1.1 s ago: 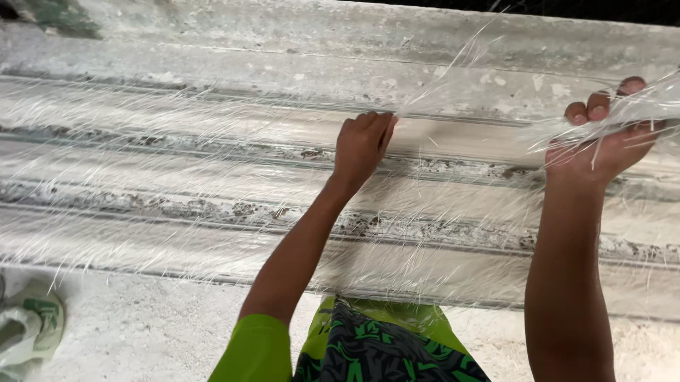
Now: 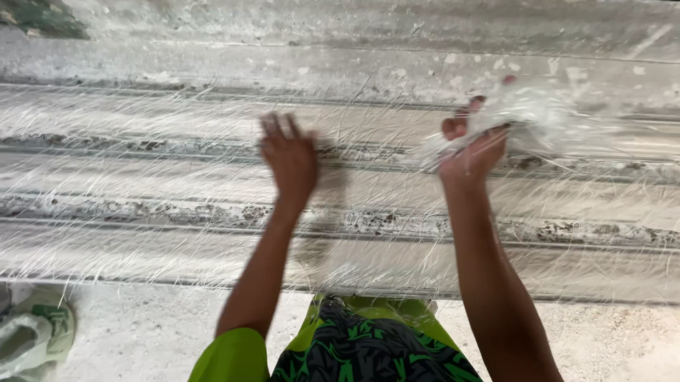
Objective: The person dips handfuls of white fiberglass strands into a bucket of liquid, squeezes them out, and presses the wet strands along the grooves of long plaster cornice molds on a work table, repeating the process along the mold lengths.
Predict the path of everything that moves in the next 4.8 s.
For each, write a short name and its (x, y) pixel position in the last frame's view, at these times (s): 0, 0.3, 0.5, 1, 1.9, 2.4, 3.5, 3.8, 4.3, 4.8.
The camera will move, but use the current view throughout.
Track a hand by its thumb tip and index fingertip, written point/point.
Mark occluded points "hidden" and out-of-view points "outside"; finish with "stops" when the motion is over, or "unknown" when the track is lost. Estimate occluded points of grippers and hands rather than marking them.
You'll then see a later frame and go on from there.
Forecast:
bundle of white fiberglass strands: (521, 115) (534, 83) (610, 56) (591, 91) outside outside outside outside outside outside
left hand: (315, 128)/(288, 111) (348, 146)/(357, 144) (281, 109)/(293, 104) (268, 111)/(248, 98) (513, 111)/(505, 110) (387, 133)/(376, 140) (417, 114)/(415, 117) (444, 95)/(445, 99) (552, 107)/(537, 112) (659, 168)/(667, 161)
right hand: (514, 110)/(506, 81) (538, 88)/(503, 69) (667, 32)/(630, 26) (593, 96)/(547, 73) outside outside outside outside outside outside

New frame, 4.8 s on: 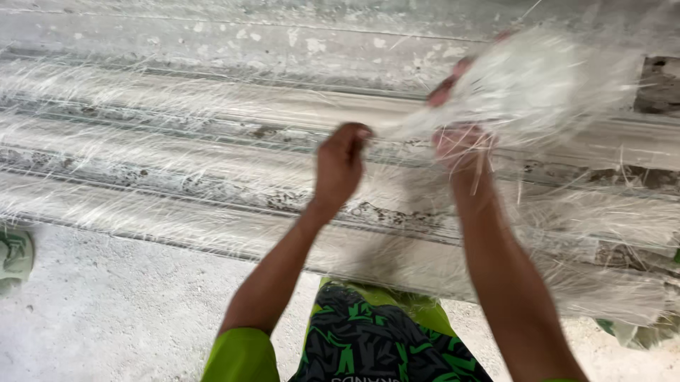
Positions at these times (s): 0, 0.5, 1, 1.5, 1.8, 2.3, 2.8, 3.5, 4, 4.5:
bundle of white fiberglass strands: (515, 87) (469, 106) (592, 84) outside (679, 121) (671, 124) outside outside outside outside
left hand: (358, 144)/(369, 138) (384, 139)/(387, 135) (367, 115)/(358, 98) (368, 119)/(346, 96) (439, 149)/(443, 150) (540, 164)/(541, 169) (494, 125)/(507, 118) (619, 150)/(604, 133) (541, 141)/(528, 134) outside
right hand: (499, 89)/(488, 65) (522, 86)/(491, 77) (575, 79)/(552, 67) outside (667, 102)/(641, 90) (671, 110)/(644, 104) outside outside outside outside

